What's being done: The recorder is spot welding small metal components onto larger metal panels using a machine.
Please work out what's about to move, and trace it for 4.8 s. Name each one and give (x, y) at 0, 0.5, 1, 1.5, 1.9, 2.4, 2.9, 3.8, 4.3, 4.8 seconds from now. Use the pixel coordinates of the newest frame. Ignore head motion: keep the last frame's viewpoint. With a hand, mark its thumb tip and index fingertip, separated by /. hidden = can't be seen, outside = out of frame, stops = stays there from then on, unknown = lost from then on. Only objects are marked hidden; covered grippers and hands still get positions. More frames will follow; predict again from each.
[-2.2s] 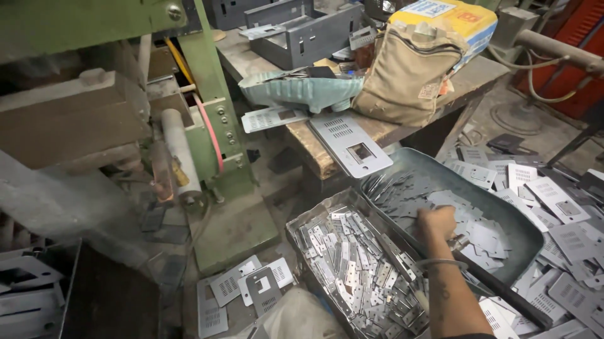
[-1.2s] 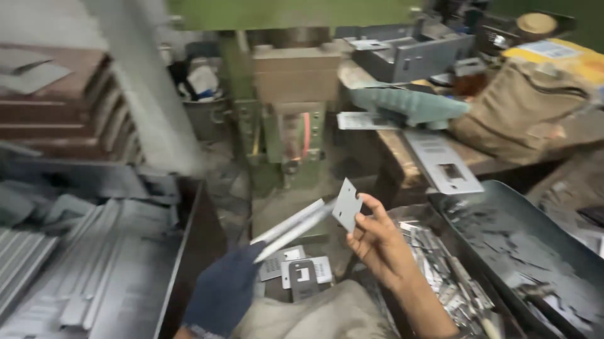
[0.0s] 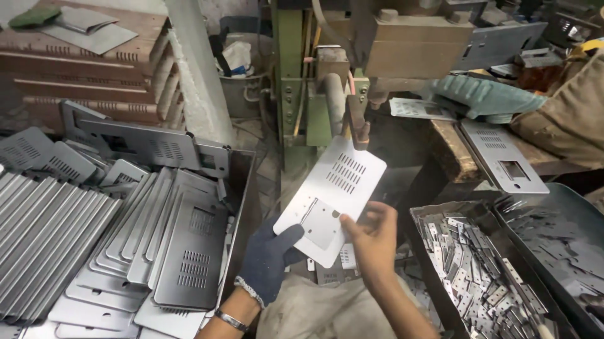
vented metal panel with square cutout: (330, 201) (329, 198) (328, 199) (328, 198) (328, 201) (357, 203) (412, 148) (377, 131) (379, 119) (379, 124)
small notched square metal plate: (321, 224) (320, 221) (319, 221) (320, 220) (319, 220) (347, 224) (406, 166) (380, 135) (380, 128) (381, 126)
left hand: (297, 229)/(300, 217) (296, 226)/(297, 208) (295, 226)/(297, 210) (296, 225)/(299, 213) (298, 226)/(300, 214) (325, 228)/(325, 219) (385, 170)/(379, 163) (360, 140)/(359, 139) (361, 134)/(358, 129) (357, 132)/(357, 128)
right hand: (345, 218)/(365, 208) (347, 212)/(348, 207) (346, 212)/(346, 207) (346, 210)/(347, 206) (346, 211)/(347, 208) (374, 217)/(375, 212) (433, 158)/(433, 155) (401, 120)/(398, 125) stops

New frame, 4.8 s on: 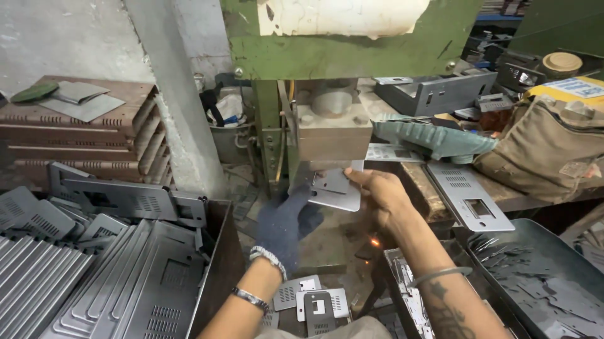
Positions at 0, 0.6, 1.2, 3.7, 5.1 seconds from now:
vented metal panel with square cutout: (329, 179) (329, 168) (328, 175) hidden (161, 302)
small notched square metal plate: (331, 181) (331, 173) (333, 176) hidden (160, 331)
vented metal panel with square cutout: hidden hidden hidden (174, 273) (264, 243)
left hand: (304, 190)/(307, 184) (304, 184)/(306, 181) (306, 182)/(308, 179) (157, 239)/(139, 208) (252, 256)/(262, 248)
right hand: (349, 172)/(348, 175) (348, 168)/(355, 170) (351, 168)/(360, 172) unknown

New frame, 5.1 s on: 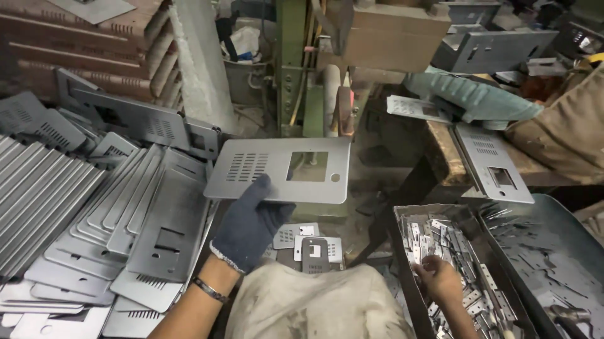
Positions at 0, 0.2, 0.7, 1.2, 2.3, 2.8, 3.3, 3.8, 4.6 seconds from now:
vented metal panel with square cutout: (278, 169) (277, 178) (255, 178) (252, 178) (274, 184) stops
small metal hinge: hidden hidden hidden (340, 184) (301, 198) stops
left hand: (265, 181)/(275, 174) (267, 186)/(278, 180) (249, 190)/(258, 180) (247, 194)/(256, 183) (274, 209)/(282, 198) (271, 203)/(282, 194) (267, 199)/(279, 189) (261, 194)/(278, 187) (262, 194)/(280, 187)
right hand: (418, 266)/(424, 264) (413, 266)/(422, 264) (431, 239)/(423, 237) (344, 191)/(328, 187) (310, 200)/(309, 195) (307, 209)/(306, 199) (307, 210)/(307, 202) (336, 200)/(342, 194) (329, 212)/(324, 208)

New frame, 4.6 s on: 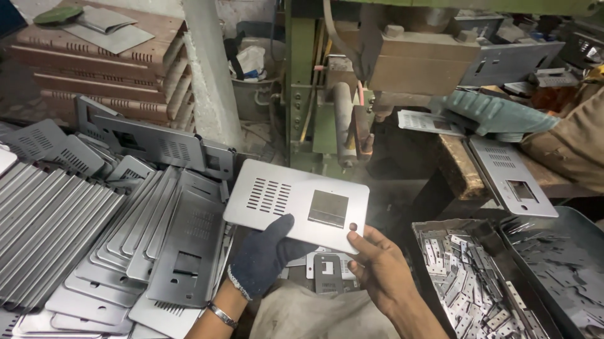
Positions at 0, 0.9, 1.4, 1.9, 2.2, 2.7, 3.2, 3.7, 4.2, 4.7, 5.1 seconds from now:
vented metal panel with square cutout: (297, 204) (332, 165) (333, 157) (339, 136) (339, 117) (338, 121) (336, 119) (349, 121) (353, 123) (350, 121) (347, 123)
small metal hinge: (327, 218) (367, 174) (368, 166) (374, 143) (372, 122) (369, 122) (366, 122) (371, 121) (375, 123) (373, 120) (368, 120)
left hand: (287, 218)/(303, 209) (322, 189)/(325, 176) (331, 183)/(333, 170) (335, 166)/(336, 145) (340, 141)/(345, 129) (343, 148)/(337, 127) (296, 125)/(303, 115) (319, 142)/(310, 120) (321, 144)/(312, 121) (312, 133)/(311, 118) (310, 127)/(315, 121)
right hand: (352, 233)/(346, 229) (401, 192)/(394, 193) (401, 184)/(401, 184) (406, 157)/(407, 160) (400, 135)/(398, 137) (400, 135)/(395, 136) (403, 139)/(400, 137) (410, 144)/(409, 145) (415, 145)/(412, 147) (412, 141)/(407, 143) (410, 142)/(406, 143)

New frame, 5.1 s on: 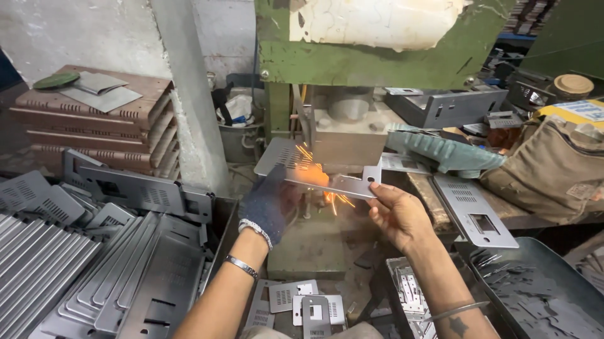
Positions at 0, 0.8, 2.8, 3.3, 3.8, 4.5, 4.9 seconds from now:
vented metal panel with square cutout: (318, 170) (301, 163) hidden hidden (321, 262) (303, 246) (303, 256)
small metal hinge: (337, 167) (328, 168) hidden hidden (308, 278) (288, 267) (289, 270)
small notched square metal plate: hidden hidden (603, 325) (553, 291) (341, 267) (301, 274) (306, 281)
left hand: (284, 176)/(289, 170) (265, 169)/(271, 165) unknown
right hand: (376, 186)/(374, 187) (359, 179)/(356, 181) outside (563, 313)/(570, 308) (363, 286)/(353, 269) (312, 276)/(326, 262) (318, 283)/(319, 273)

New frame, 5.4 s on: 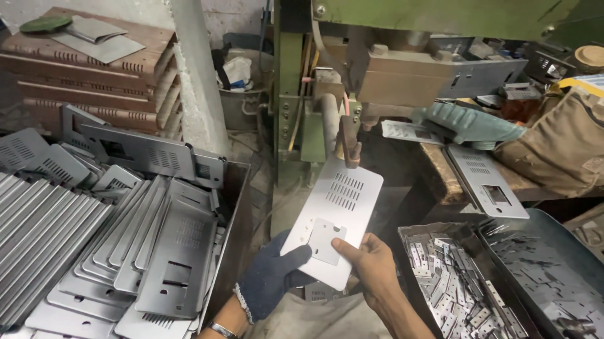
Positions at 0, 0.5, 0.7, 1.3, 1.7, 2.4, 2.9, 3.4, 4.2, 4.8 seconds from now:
vented metal panel with square cutout: (334, 222) (333, 220) (333, 221) (331, 217) (331, 217) (334, 217) (374, 221) (379, 151) (368, 155) (367, 144)
small notched square metal plate: (327, 241) (326, 241) (325, 242) (323, 238) (323, 238) (326, 239) (366, 239) (381, 160) (375, 155) (373, 148)
left hand: (306, 248)/(314, 231) (303, 246)/(309, 232) (302, 245)/(309, 232) (302, 242)/(305, 231) (303, 242)/(306, 232) (306, 244)/(308, 231) (351, 246)/(346, 234) (372, 164)/(371, 163) (355, 162)/(359, 159) (350, 152)/(358, 157)
right hand: (337, 241)/(344, 239) (348, 234)/(349, 235) (347, 231)/(350, 233) (346, 228)/(346, 230) (347, 228)/(346, 229) (349, 229)/(349, 231) (389, 232)/(387, 231) (400, 147)/(397, 149) (393, 145)/(386, 145) (388, 141)/(389, 143)

